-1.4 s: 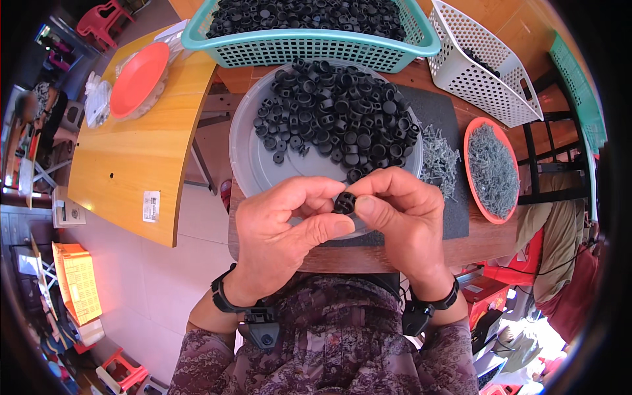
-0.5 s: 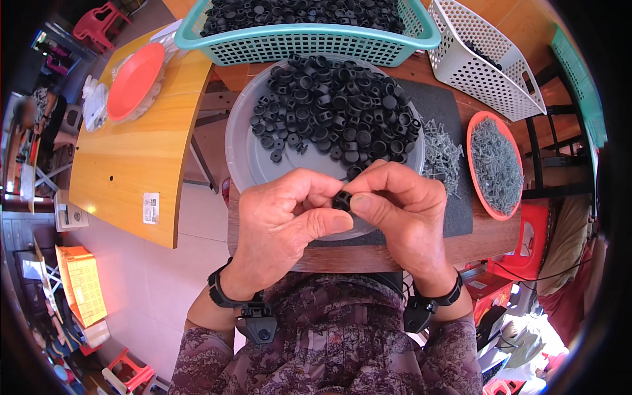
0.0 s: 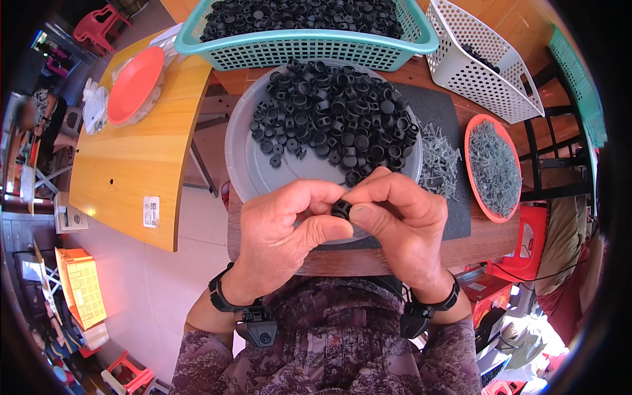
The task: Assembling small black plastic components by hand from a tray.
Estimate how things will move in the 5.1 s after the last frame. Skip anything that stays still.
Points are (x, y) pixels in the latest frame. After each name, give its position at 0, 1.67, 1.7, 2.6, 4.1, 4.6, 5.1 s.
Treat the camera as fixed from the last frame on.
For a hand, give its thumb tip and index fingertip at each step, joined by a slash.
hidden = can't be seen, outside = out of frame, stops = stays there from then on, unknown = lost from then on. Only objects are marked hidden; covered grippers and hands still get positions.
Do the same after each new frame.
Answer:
small metal spring: hidden hidden hidden hidden (370, 195) (360, 202) (355, 206)
left hand: (352, 226)/(339, 196) (258, 162)/(265, 146) (257, 162)/(266, 145) (298, 193)/(309, 178) (357, 223)/(352, 204) (349, 220)/(344, 193) (349, 224)/(343, 191)
right hand: (351, 213)/(351, 204) (502, 74)/(501, 62) (501, 76)/(500, 62) (419, 212)/(422, 204) (366, 210)/(372, 187) (373, 205)/(382, 185) (363, 212)/(373, 195)

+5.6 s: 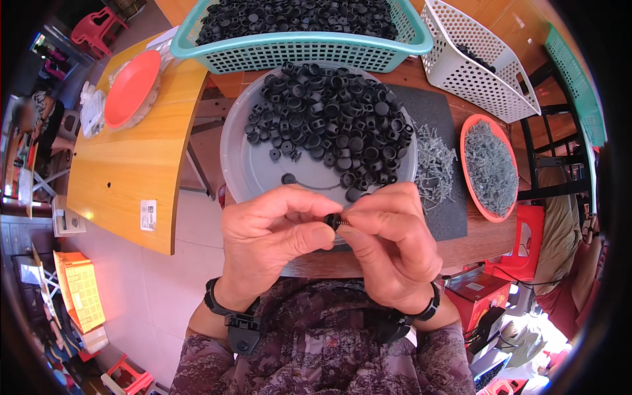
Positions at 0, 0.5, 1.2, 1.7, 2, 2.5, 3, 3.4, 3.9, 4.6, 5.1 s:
small black plastic plunger: (332, 221) (266, 195) (269, 186) (292, 194) (299, 199) (311, 206) (325, 208) (326, 208) (324, 211) hidden hidden
small metal spring: (343, 222) (276, 194) (278, 183) (303, 192) (312, 196) (324, 205) hidden hidden hidden hidden hidden
round black plastic housing: (288, 180) (288, 180) (291, 198) (313, 200) (315, 208) (340, 202) (341, 203) (338, 204) (332, 206) (331, 215) (333, 217)
left hand: (331, 232)/(329, 206) (265, 205)/(260, 183) (272, 196)/(263, 176) (292, 204)/(283, 184) (297, 212)/(289, 184) (317, 223)/(301, 194) (334, 224)/(317, 199) (335, 220)/(319, 196) (337, 228)/(321, 191) (340, 232)/(327, 196) (342, 236)/(331, 207)
right hand: (348, 227)/(360, 217) (322, 198)/(320, 172) (309, 210)/(299, 194) (325, 209)/(326, 190) (320, 226)/(323, 199) (346, 215)/(346, 178) (351, 214)/(346, 184) (348, 214)/(343, 184) (342, 219)/(342, 190) (343, 223)/(348, 200) (343, 225)/(345, 206)

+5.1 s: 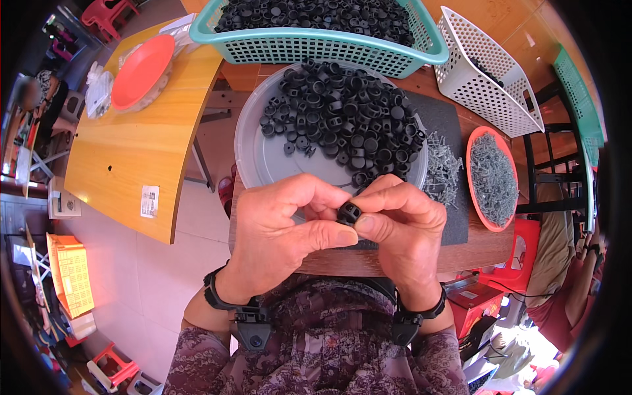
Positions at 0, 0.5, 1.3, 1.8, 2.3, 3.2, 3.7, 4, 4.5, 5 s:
round black plastic housing: (349, 213) (351, 213) (352, 223) (356, 222) (366, 214) hidden hidden hidden hidden hidden
small black plastic plunger: hidden hidden hidden hidden hidden hidden hidden hidden (313, 188) (324, 202)
left hand: (355, 233)/(345, 203) (354, 233)/(342, 208) (363, 244)/(337, 217) (365, 236)/(343, 211) (367, 223)/(353, 210) (274, 150)/(298, 130) (288, 181)/(293, 166) (301, 193)/(298, 183) (304, 197)/(310, 185) (323, 212)/(316, 193)
right hand: (355, 223)/(361, 203) (355, 223)/(361, 204) (355, 229)/(363, 213) (363, 245)/(365, 208) (368, 220)/(371, 199) (488, 56)/(489, 61) (473, 39)/(475, 31) (474, 82)/(472, 72) (416, 218)/(429, 214) (417, 217)/(420, 218)

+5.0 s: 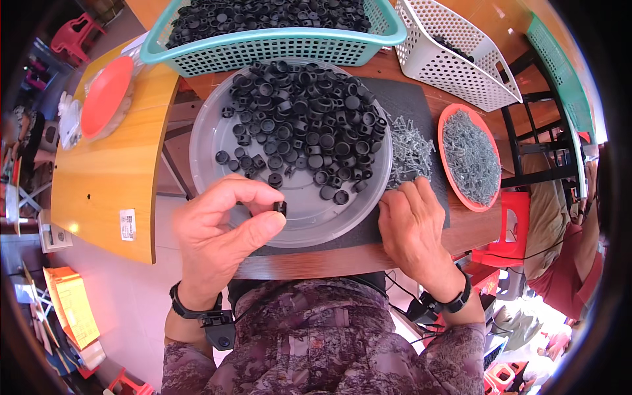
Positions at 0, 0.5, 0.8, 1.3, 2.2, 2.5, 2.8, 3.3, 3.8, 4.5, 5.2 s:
small black plastic plunger: (280, 208) (291, 216) (297, 220) (298, 219) (288, 210) (296, 212) (301, 220) (212, 176) (218, 187) (215, 187) (254, 192)
small metal spring: hidden hidden hidden (308, 217) (299, 209) (276, 198) (257, 189) (222, 172) (228, 183) (225, 183) (264, 188)
left hand: (281, 219)/(272, 200) (284, 222)/(284, 200) (290, 227)/(292, 200) (298, 231)/(295, 204) (284, 221)/(278, 192) (287, 220)/(281, 185) (302, 234)/(297, 193) (201, 180)/(213, 165) (209, 189)/(217, 177) (205, 192)/(213, 176) (253, 203)/(248, 177)
right hand: (391, 208)/(394, 209) (366, 216)/(372, 201) (321, 226)/(328, 187) (322, 211)/(324, 184) (315, 220)/(309, 203) (313, 221)/(305, 196) (315, 230)/(307, 208) (318, 186)/(305, 165) (299, 184)/(284, 179) (275, 174)/(259, 169) (290, 207)/(286, 190)

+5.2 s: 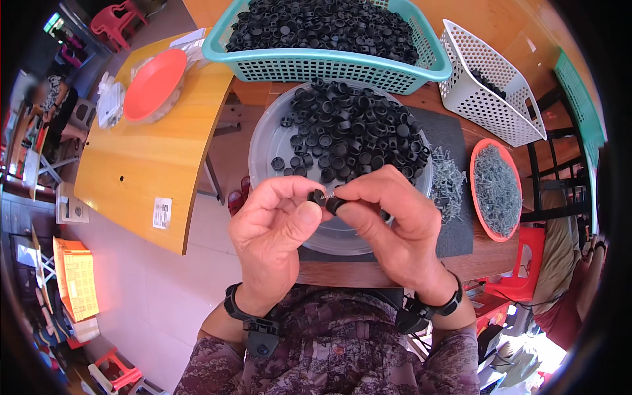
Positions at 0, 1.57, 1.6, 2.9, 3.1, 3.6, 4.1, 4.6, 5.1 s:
small black plastic plunger: (317, 198) (352, 220) (352, 220) hidden hidden hidden hidden hidden hidden
round black plastic housing: (335, 205) (365, 216) (365, 216) (364, 228) (363, 228) (360, 228) (358, 231) (360, 235) (357, 241)
left hand: (317, 208)/(311, 185) (355, 235)/(345, 211) (356, 235)/(346, 212) (366, 245)/(355, 211) (364, 246)/(352, 213) (364, 248)/(356, 210) (365, 251)/(353, 217) (371, 256)/(351, 220) (370, 261)/(352, 224)
right hand: (344, 217)/(346, 201) (372, 225)/(367, 194) (372, 225)/(367, 194) (375, 232)/(377, 213) (373, 234)/(374, 216) (371, 231)/(373, 215) (366, 232)/(368, 217) (370, 238)/(373, 224) (366, 245)/(369, 230)

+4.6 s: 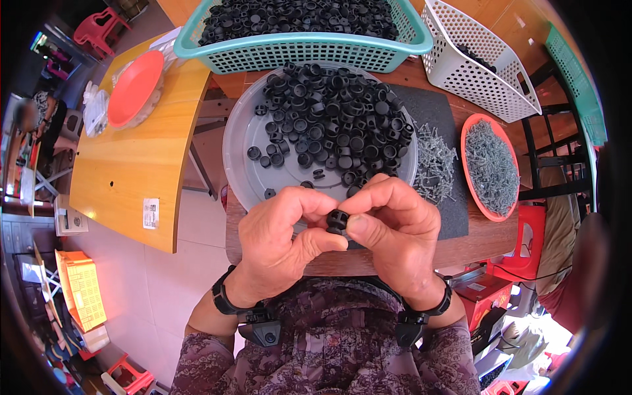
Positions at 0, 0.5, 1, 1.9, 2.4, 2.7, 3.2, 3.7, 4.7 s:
small black plastic plunger: hidden hidden hidden hidden (272, 191) (269, 183) (314, 187) (339, 217) (328, 213)
left hand: (351, 244)/(328, 206) (350, 249)/(330, 211) (356, 241)/(333, 213) (275, 193)/(275, 178) (271, 196)/(268, 187) (273, 194)/(267, 184) (307, 209)/(304, 189) (339, 225)/(344, 201) (326, 219)/(331, 195)
right hand: (349, 224)/(350, 209) (346, 232)/(347, 216) (352, 228)/(355, 213) (481, 50)/(483, 44) (449, 164)/(452, 159) (428, 214)/(435, 208) (418, 217)/(427, 215) (379, 237)/(389, 232) (346, 220)/(356, 220)

